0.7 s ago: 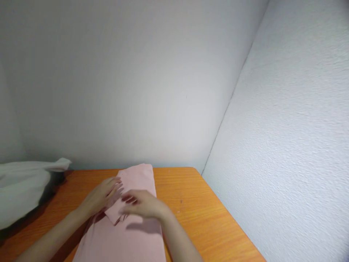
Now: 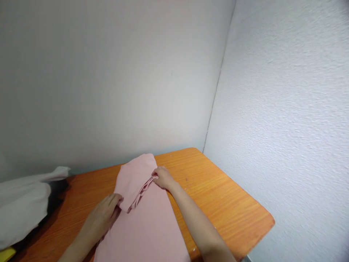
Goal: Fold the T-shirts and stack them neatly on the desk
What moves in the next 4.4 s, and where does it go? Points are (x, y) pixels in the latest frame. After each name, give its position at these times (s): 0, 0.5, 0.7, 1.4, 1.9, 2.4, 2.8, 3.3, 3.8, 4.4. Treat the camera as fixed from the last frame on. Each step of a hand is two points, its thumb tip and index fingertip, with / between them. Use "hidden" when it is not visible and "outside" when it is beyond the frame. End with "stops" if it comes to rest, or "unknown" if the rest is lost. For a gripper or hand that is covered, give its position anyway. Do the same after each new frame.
pink T-shirt: (142, 218) (146, 221) (147, 220) (147, 221) (147, 222) (141, 226) stops
left hand: (117, 207)/(122, 201) (127, 214)/(140, 205) (126, 212)/(137, 204) (126, 218)/(139, 206) (131, 215)/(135, 212) (106, 212)/(120, 195) (104, 217)/(119, 196) (113, 211)/(119, 195) outside/(128, 246) outside
right hand: (154, 180)/(152, 177) (153, 179)/(153, 179) (154, 178)/(154, 179) (155, 177)/(155, 177) (152, 177)/(152, 175) (145, 180)/(145, 173) (144, 183)/(146, 172) (140, 197)/(143, 180) outside/(144, 252) outside

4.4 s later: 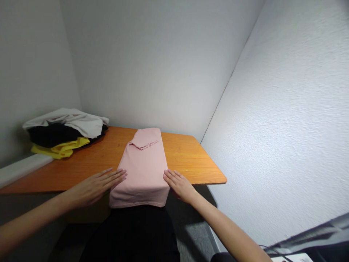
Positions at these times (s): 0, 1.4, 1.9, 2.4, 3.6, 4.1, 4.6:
pink T-shirt: (142, 167) (143, 178) (142, 162) (144, 163) (143, 171) (162, 166) (180, 162)
right hand: (173, 189)/(163, 177) (168, 183)/(168, 177) (164, 135)/(164, 137) (164, 153)/(167, 156) (159, 162)/(162, 158) unknown

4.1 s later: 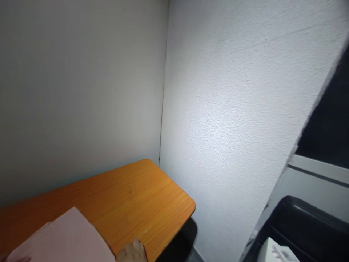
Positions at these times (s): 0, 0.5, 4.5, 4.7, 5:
pink T-shirt: (101, 244) (140, 205) (155, 205) stops

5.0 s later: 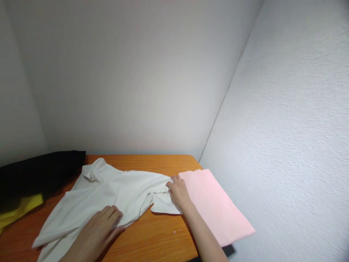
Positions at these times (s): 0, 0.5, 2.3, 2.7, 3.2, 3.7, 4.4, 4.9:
white T-shirt: (112, 198) (112, 199) (136, 189) (143, 194) (136, 194) stops
left hand: (123, 225)/(122, 225) (116, 204)/(111, 209) unknown
right hand: (173, 189)/(167, 186) (174, 179)/(173, 180) (202, 116)/(205, 122) (163, 161)/(166, 157) (159, 173)/(164, 167) (146, 167)/(152, 160) unknown

